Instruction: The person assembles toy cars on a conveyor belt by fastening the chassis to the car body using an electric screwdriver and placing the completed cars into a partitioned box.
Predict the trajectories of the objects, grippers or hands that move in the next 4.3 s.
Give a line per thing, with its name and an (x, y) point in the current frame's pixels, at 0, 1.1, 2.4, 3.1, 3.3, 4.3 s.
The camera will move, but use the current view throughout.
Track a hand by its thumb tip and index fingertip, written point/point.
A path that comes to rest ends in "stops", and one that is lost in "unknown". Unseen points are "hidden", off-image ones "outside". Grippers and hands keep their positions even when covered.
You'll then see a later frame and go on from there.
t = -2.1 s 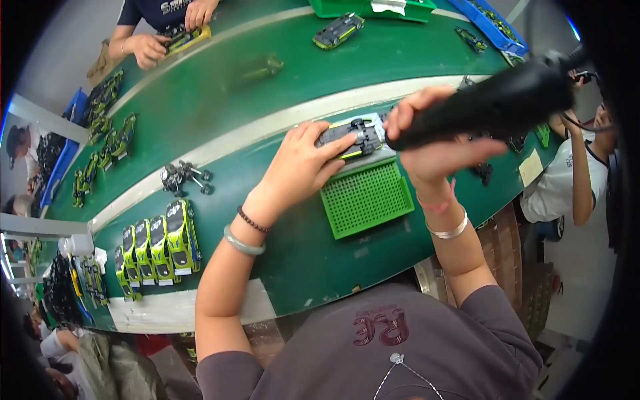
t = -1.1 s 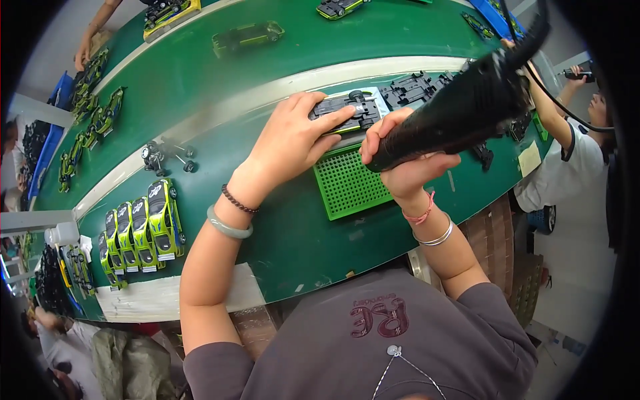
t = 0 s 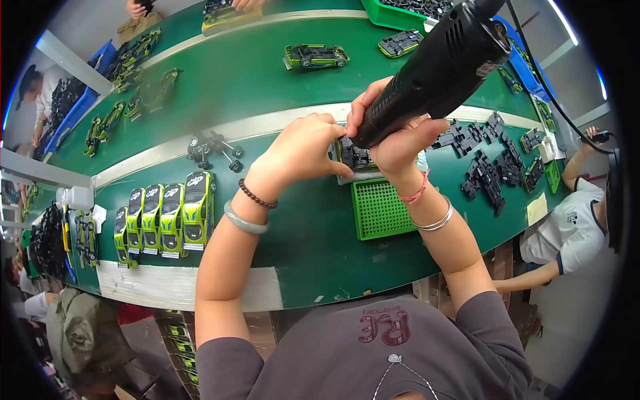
black electric screwdriver: (432, 78) (528, 119) (512, 150) (502, 208) stops
lime green and black toy car: (358, 153) (367, 134) (267, 79) (337, 97) (387, 127) (372, 128)
left hand: (345, 174)/(347, 138) (341, 152)/(339, 111) (256, 90)/(274, 76) (330, 88)/(342, 74) (385, 118)/(383, 96) (370, 113)/(372, 98)
right hand: (461, 133)/(364, 99) (538, 163)/(471, 103) (503, 171)/(471, 156) (444, 171)/(455, 143) (400, 132)/(389, 102) (425, 190)/(431, 137)

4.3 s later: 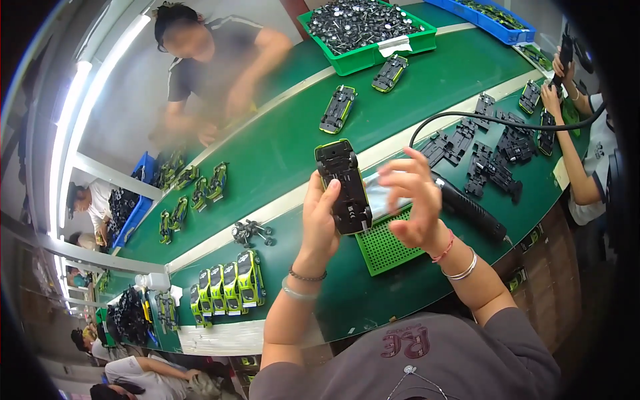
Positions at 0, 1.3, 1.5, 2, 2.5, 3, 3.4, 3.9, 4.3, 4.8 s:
lime green and black toy car: (343, 187) (347, 185) (354, 189) (344, 193) (349, 191) (258, 173) (291, 127) (309, 92) (228, 192) (201, 308)
left hand: (333, 178)/(337, 162) (337, 182)/(336, 160) (355, 192)/(350, 167) (337, 181)/(334, 162) (341, 192)/(336, 168) (259, 186)/(250, 171) (285, 120)/(275, 111) (314, 101)/(300, 91) (231, 194)/(223, 176) (205, 312)/(186, 298)
right hand: (381, 226)/(378, 179) (360, 191)/(353, 161) (360, 198)/(352, 167) (352, 202)/(350, 173) (356, 193)/(347, 173) (430, 164)/(423, 139) (437, 156)/(434, 137) (428, 163)/(428, 148) (437, 164)/(431, 146) (455, 146)/(441, 130)

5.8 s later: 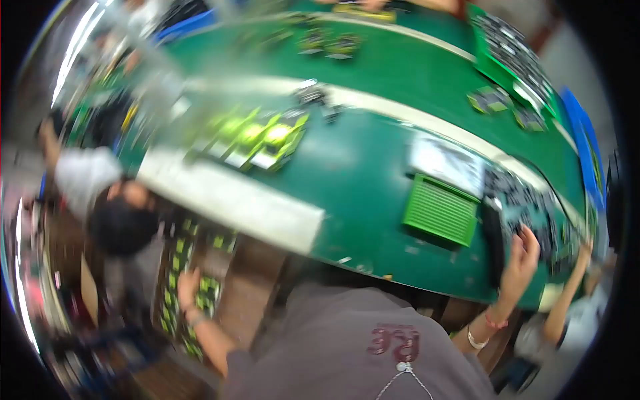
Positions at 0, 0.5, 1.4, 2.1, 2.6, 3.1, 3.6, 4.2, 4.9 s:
black electric screwdriver: (494, 240) (495, 236) (550, 246) (549, 237) (530, 189) (525, 186) (564, 199) (551, 161) (545, 153)
lime green and black toy car: (490, 99) (490, 99) (464, 142) (459, 171) (454, 172) (452, 170) (459, 170) stops
left hand: (198, 268)/(197, 279) (466, 123)/(466, 107) (449, 153)/(470, 135) (439, 179)/(465, 167) stops
right hand: (518, 238)/(523, 227) (486, 246)/(506, 242) (527, 262)/(526, 239) (542, 277)/(523, 217) (530, 231)/(486, 179) (519, 222)/(476, 175) (561, 261)/(535, 176) (550, 197)/(508, 152) (548, 182)/(505, 148)

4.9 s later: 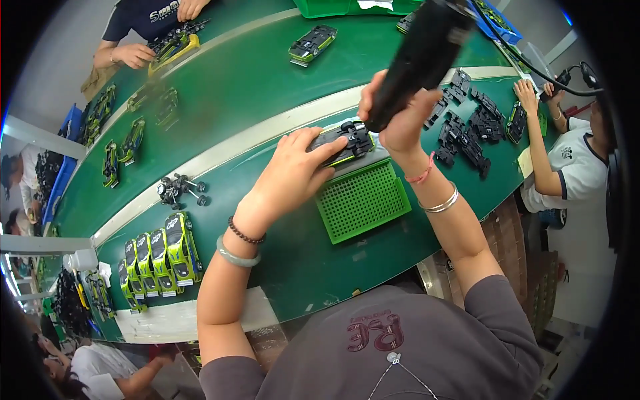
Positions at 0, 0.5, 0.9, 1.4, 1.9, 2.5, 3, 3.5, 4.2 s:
black electric screwdriver: (418, 62) (439, 133) (433, 129) (432, 125) (352, 67) (309, 78) (454, 61) (463, 125) (461, 127)
lime green and black toy car: (340, 145) (339, 144) (338, 145) (331, 149) (313, 161) (326, 153) (286, 141) (243, 103) (289, 89)
left hand: (328, 172)/(345, 142) (330, 170)/(345, 142) (330, 171)/(345, 142) (308, 179)/(301, 129) (304, 182)/(299, 145) (301, 187)/(291, 157) (261, 159)/(253, 122) (251, 117)/(246, 99) (274, 101)/(283, 81)
right hand: (446, 90)/(369, 89) (463, 174)/(376, 145) (456, 172)/(373, 148) (462, 170)/(370, 142) (393, 125)/(290, 113) (329, 127)/(276, 129) (490, 115)/(365, 81) (477, 151)/(428, 134) (472, 157)/(422, 135)

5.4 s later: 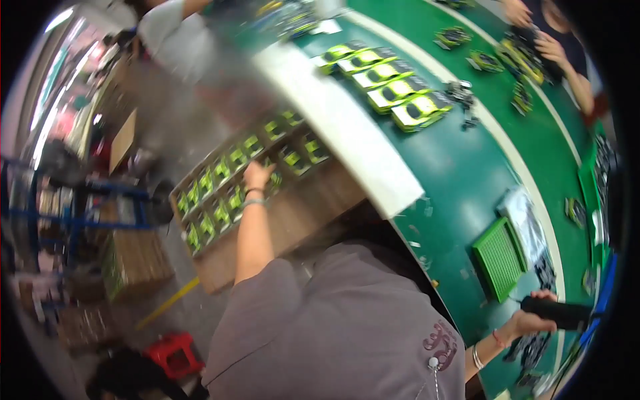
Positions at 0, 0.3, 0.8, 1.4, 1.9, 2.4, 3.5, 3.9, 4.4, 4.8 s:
black electric screwdriver: (556, 313) (549, 320) (545, 315) (544, 318) (548, 314) (547, 310) (563, 313) (558, 285) (563, 271) (588, 293)
lime green and black toy car: (575, 211) (575, 211) (575, 211) (577, 219) (566, 210) (566, 218) (529, 227) stops
left hand: (273, 165)/(259, 170) (250, 156)/(246, 159) (440, 62)/(441, 58) (567, 223)/(575, 211) (565, 217)/(560, 205) (557, 203)/(569, 212) (509, 223)/(530, 225) stops
right hand: (553, 333)/(549, 293) (537, 340)/(545, 294) (535, 335)/(538, 291) (535, 339)/(535, 293) (536, 335)/(539, 289) (540, 324)/(537, 285) (543, 348)/(554, 275) (545, 313)/(539, 252) (548, 291)/(537, 240) (571, 326)/(579, 257)

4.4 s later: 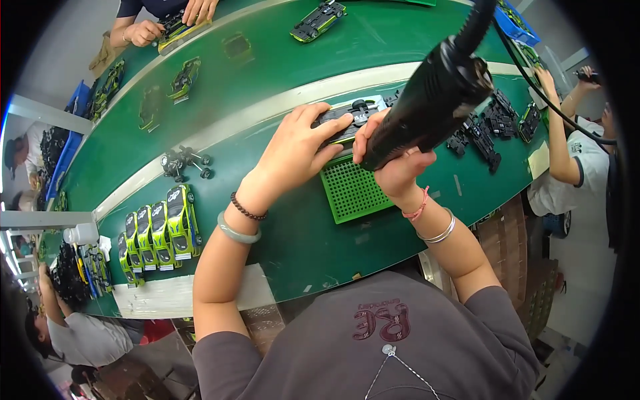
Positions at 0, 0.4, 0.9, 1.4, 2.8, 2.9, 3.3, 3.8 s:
black electric screwdriver: (428, 105) (486, 66) (451, 51) (432, 47) (429, 97) (429, 98) (441, 92) (353, 36)
lime green and black toy car: (345, 121) (348, 122) (351, 122) (350, 124) (347, 122) (347, 122) (335, 126) (326, 134)
right hand: (440, 163)/(367, 127) (516, 119)/(423, 61) (480, 89)/(395, 63) (454, 71)/(384, 67) (451, 142)/(369, 119) (449, 145)/(368, 118) (475, 146)/(376, 112) (395, 84)/(298, 80)

